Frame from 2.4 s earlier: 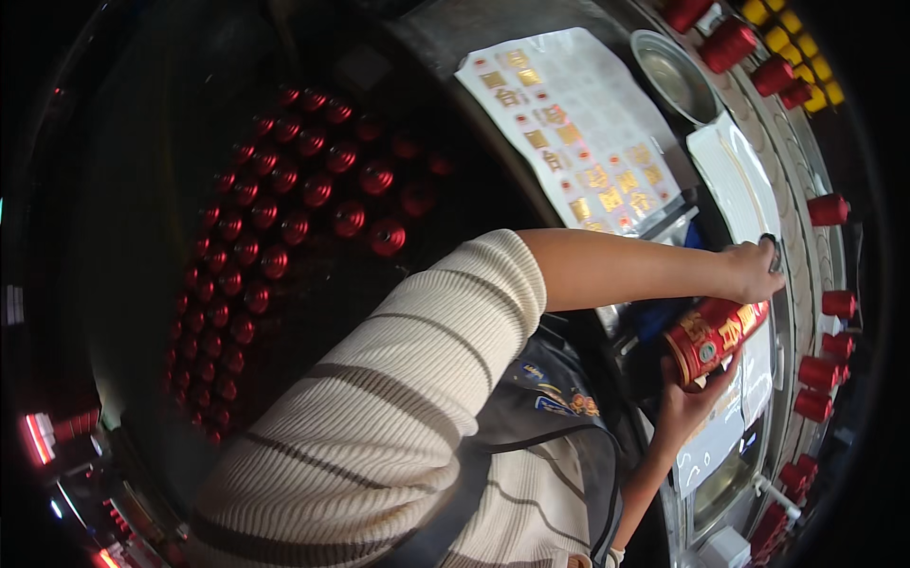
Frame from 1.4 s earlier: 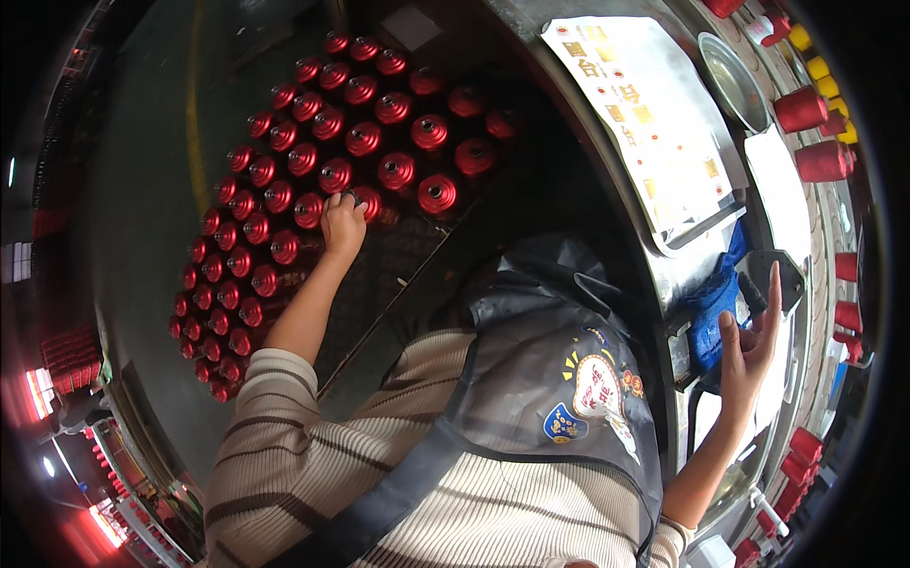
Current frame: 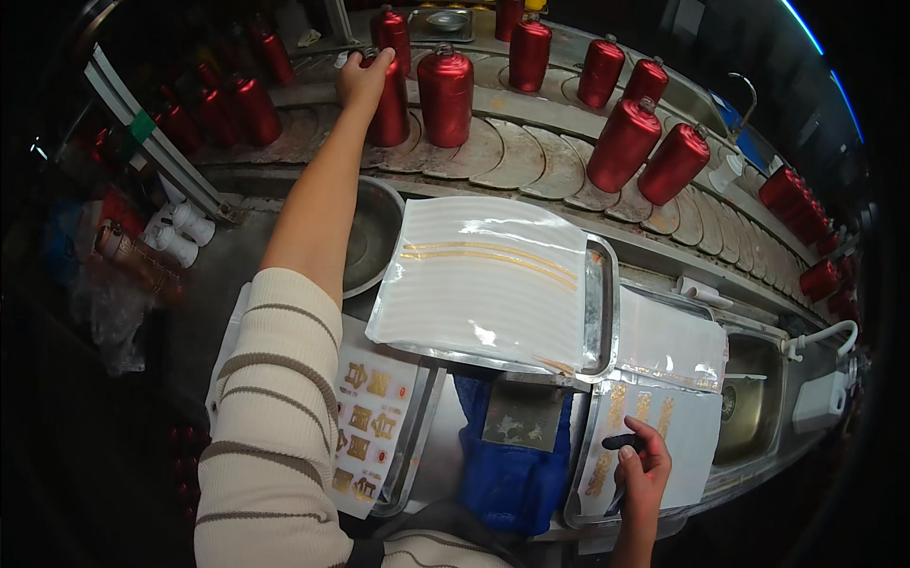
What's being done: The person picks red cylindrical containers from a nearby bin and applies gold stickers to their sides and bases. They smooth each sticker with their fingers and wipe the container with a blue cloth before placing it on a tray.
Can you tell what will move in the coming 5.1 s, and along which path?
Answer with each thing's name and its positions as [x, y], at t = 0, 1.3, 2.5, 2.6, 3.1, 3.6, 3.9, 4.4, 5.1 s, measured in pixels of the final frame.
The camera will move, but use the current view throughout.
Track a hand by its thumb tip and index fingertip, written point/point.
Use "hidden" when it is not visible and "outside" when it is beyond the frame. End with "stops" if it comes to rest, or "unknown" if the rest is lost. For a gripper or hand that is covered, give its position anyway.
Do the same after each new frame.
red metallic bottle: [385, 102] [549, 482] [564, 468] [564, 468] [564, 468] [564, 468] [564, 468] [564, 468] [575, 467]
thin gold strip sticker: [491, 257] [491, 257] [486, 245] [487, 248] [492, 247] [640, 343] [591, 488] [555, 495] [565, 496]
small blue squeegee: [617, 501] hidden [619, 520] [620, 520] [643, 465] [712, 466] [655, 567] outside outside
left hand: [393, 54]/[368, 61] [587, 466]/[537, 410] [416, 240]/[364, 212] [423, 242]/[371, 215] [477, 227]/[451, 212] [652, 379]/[648, 320] [578, 520]/[575, 481] [532, 520]/[527, 495] [550, 520]/[527, 465]
right hand: [619, 453]/[626, 424] [531, 525]/[581, 467] [613, 476]/[627, 428] [613, 473]/[628, 425] [640, 408]/[648, 361] [689, 420]/[673, 422] [632, 525]/[634, 520] [587, 525]/[593, 526] [597, 523]/[602, 526]

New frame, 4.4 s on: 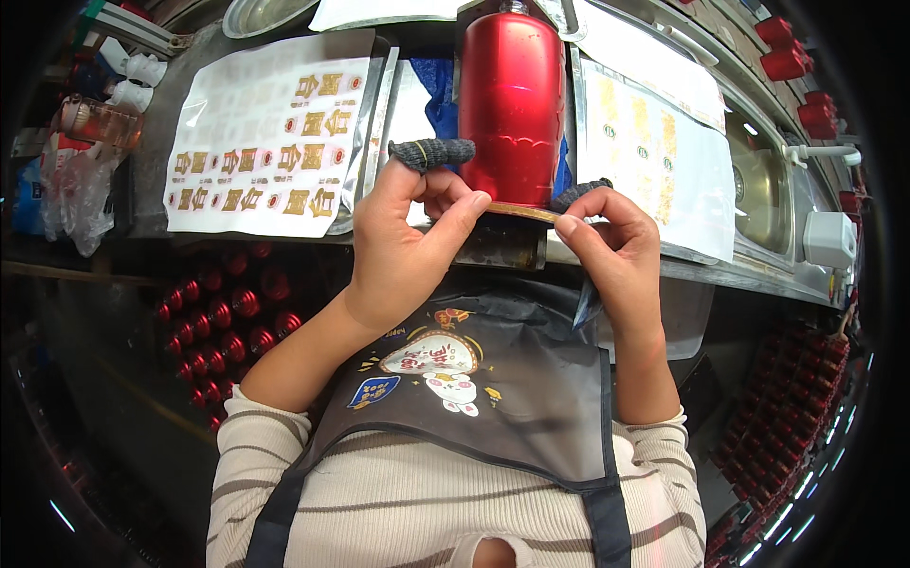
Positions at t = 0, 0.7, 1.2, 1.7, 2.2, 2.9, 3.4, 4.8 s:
red metallic bottle: [509, 111] [515, 113] [517, 113] [515, 116] [523, 109] [523, 109] [525, 104] [535, 102]
thin gold strip sticker: [522, 212] [529, 211] [523, 211] [527, 214] [531, 214] [555, 208] [532, 208] [542, 210]
small blue squeegee: [586, 305] [590, 304] [591, 304] [589, 305] [585, 299] [586, 289] [589, 299] [618, 316]
left hand: [476, 200]/[460, 155] [500, 199]/[459, 124] [471, 183]/[451, 128] [500, 206]/[456, 129] [476, 255]/[475, 206] [489, 243]/[514, 206] [508, 214]/[519, 135] [473, 248]/[462, 209]
right hand: [557, 221]/[566, 227] [571, 222]/[579, 228] [574, 225]/[581, 229] [572, 225]/[580, 232] [568, 220]/[578, 230] [566, 210]/[575, 220] [566, 224]/[569, 224] [599, 231]/[608, 239]

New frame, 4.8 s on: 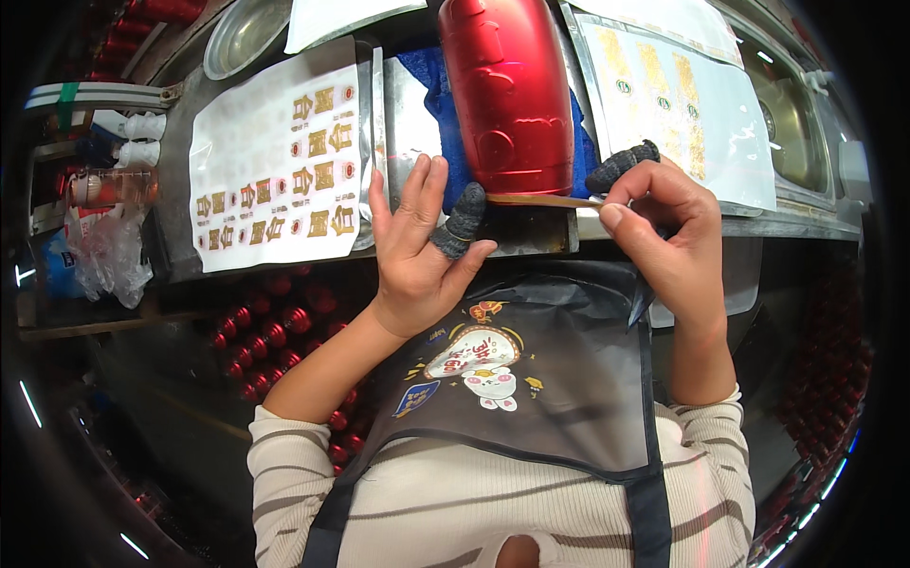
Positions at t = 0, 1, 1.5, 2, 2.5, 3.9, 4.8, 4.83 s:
thin gold strip sticker: [537, 200] [534, 203] [556, 194] [531, 199] [547, 196] [536, 193] [542, 191] [544, 191]
small blue squeegee: [640, 298] [635, 303] [634, 275] [626, 286] [634, 288] [628, 269] stops
left hand: [486, 245]/[467, 208] [485, 250]/[465, 205] [500, 229]/[522, 195] [502, 226]/[475, 157] [504, 245]/[492, 204] [538, 211]/[556, 165] [532, 213]/[554, 181] [534, 206]/[552, 167]
right hand: [607, 209]/[618, 216] [599, 219]/[610, 223] [598, 195]/[607, 202] [588, 200]/[598, 204] [600, 195]/[607, 204] [589, 189]/[596, 193] stops

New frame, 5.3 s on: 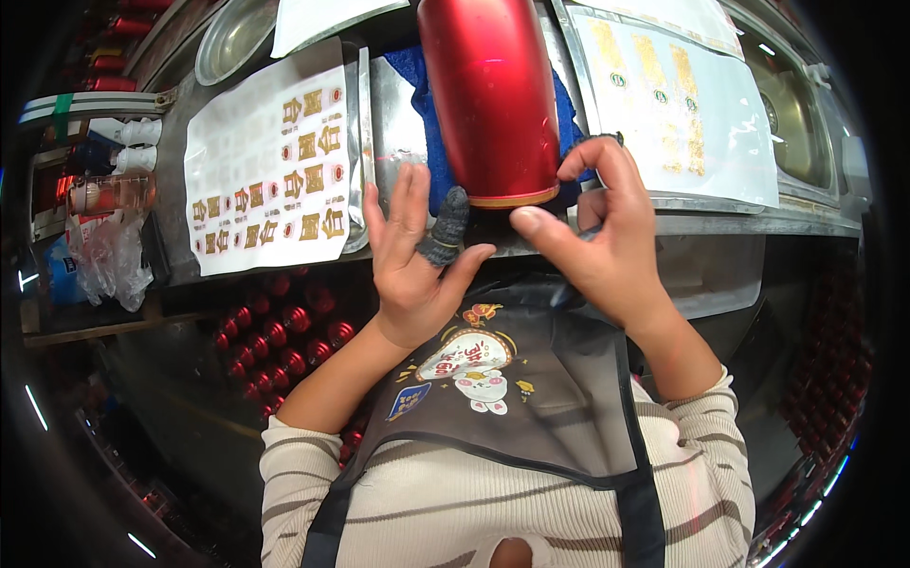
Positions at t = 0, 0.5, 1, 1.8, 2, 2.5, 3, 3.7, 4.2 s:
red metallic bottle: [489, 94] [491, 88] [485, 85] [486, 84] [487, 82] [485, 84] [487, 81] stops
thin gold strip sticker: [513, 200] [507, 200] [527, 196] [492, 199] [524, 195] [503, 199] [512, 194] [497, 188] [505, 197]
small blue squeegee: [587, 279] [564, 284] [578, 293] hidden hidden hidden [541, 269] hidden hidden
left hand: [480, 248]/[457, 200] [480, 238]/[475, 192] [520, 196]/[516, 137] [482, 240]/[462, 199] [479, 236]/[468, 198] [480, 232]/[478, 194] [479, 227]/[479, 180] [493, 192]/[463, 118] [522, 183]/[475, 84]
right hand: [533, 209]/[570, 175] [526, 197]/[564, 174] [565, 206]/[562, 172] [501, 193]/[550, 150] [496, 191]/[549, 147] [524, 182]/[551, 146] [528, 182]/[549, 148] [553, 239]/[536, 224] [562, 241]/[539, 224]

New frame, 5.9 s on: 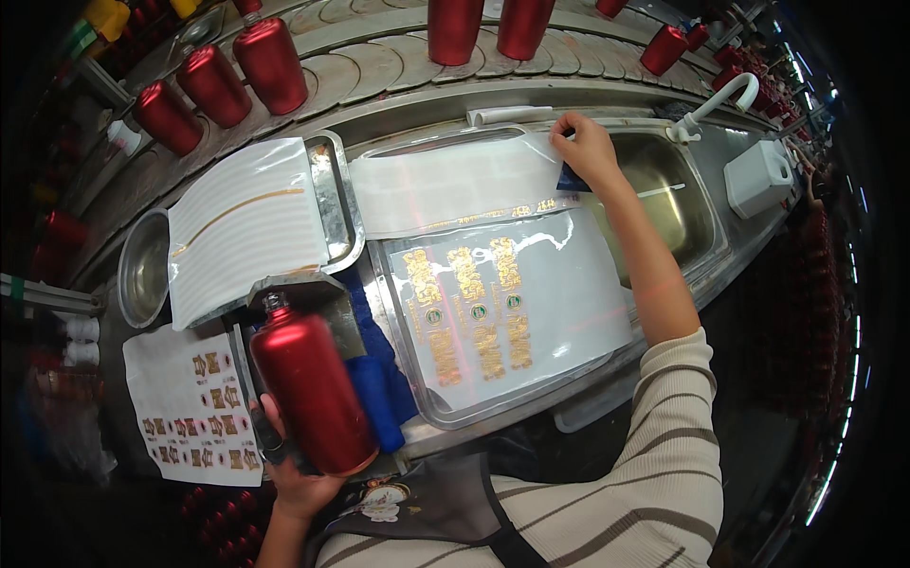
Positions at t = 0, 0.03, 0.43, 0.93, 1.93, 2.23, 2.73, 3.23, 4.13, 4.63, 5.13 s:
red metallic bottle: [313, 389] [314, 390] [313, 387] [316, 381] [310, 378] [307, 381] [317, 384] [323, 383] [340, 357] [317, 388] [318, 390]
thin gold strip sticker: [355, 467] [356, 468] [356, 466] [356, 460] [348, 454] [347, 459] [357, 464] [365, 467] [376, 436] [352, 462] [348, 469]
translucent white cover paper: [458, 182] [456, 181] [444, 180] [475, 148] [650, 363] hidden hidden hidden hidden hidden hidden
gold square lettering sticker: hidden hidden hidden hidden [562, 149] [562, 149] [563, 142] [611, 156] [278, 489] [261, 444] [258, 432]
small blue squeegee: [570, 179] [569, 179] [546, 184] [605, 149] [668, 375] [682, 299] [597, 177] [631, 190] [477, 446] [381, 429] [386, 448]
left hand: [361, 457]/[267, 395] [363, 458]/[268, 396] [356, 452]/[266, 400] [357, 449]/[273, 391] [358, 441]/[262, 383] [355, 443]/[258, 387] [366, 450]/[267, 388] [364, 454]/[282, 393] [374, 440]/[310, 372] [319, 408]/[282, 347] [310, 406]/[296, 371]
right hand: [560, 137]/[560, 133] [557, 136]/[557, 133] [523, 126]/[524, 118] [556, 70]/[556, 71] [687, 352]/[691, 358] [698, 244]/[699, 243] [571, 142]/[574, 150] [617, 155]/[620, 157] [385, 375]/[394, 362] [309, 379]/[310, 363] [324, 389]/[346, 334]

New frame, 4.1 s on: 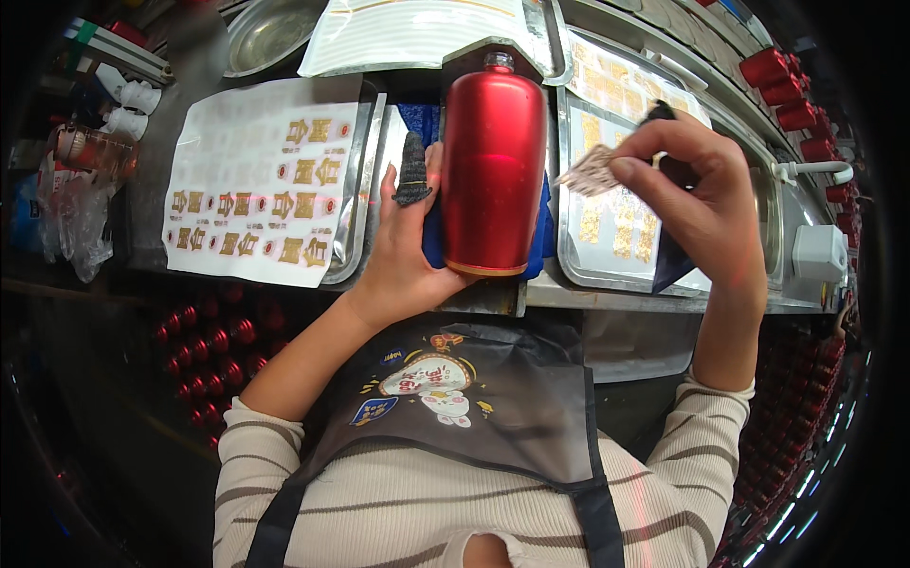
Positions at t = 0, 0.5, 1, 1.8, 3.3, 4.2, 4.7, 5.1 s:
red metallic bottle: [492, 170] [494, 174] [501, 177] [498, 175] [493, 177] [492, 170] [517, 168] [521, 174]
thin gold strip sticker: [486, 270] [488, 274] [488, 281] [488, 279] [488, 283] [484, 269] [512, 268] [511, 272]
gold square lettering sticker: [587, 172] [489, 155] [489, 143] [487, 139] [504, 152] hidden hidden hidden
small blue squeegee: [671, 261] [577, 223] [550, 257] [556, 253] hidden [588, 283] [555, 298] [586, 288]
left hand: [480, 275]/[444, 175] [497, 186]/[455, 124] [490, 179]/[464, 151] [485, 147]/[464, 145] [429, 167]/[458, 165] [493, 283]/[427, 153] [516, 292]/[493, 152] [315, 119]/[293, 100]
right hand: [618, 164]/[624, 159] [518, 144]/[525, 130] [516, 167]/[554, 132] [524, 159]/[553, 127] [531, 183]/[522, 167] [572, 208]/[566, 203] [537, 220]/[556, 177] [573, 209]/[575, 179]

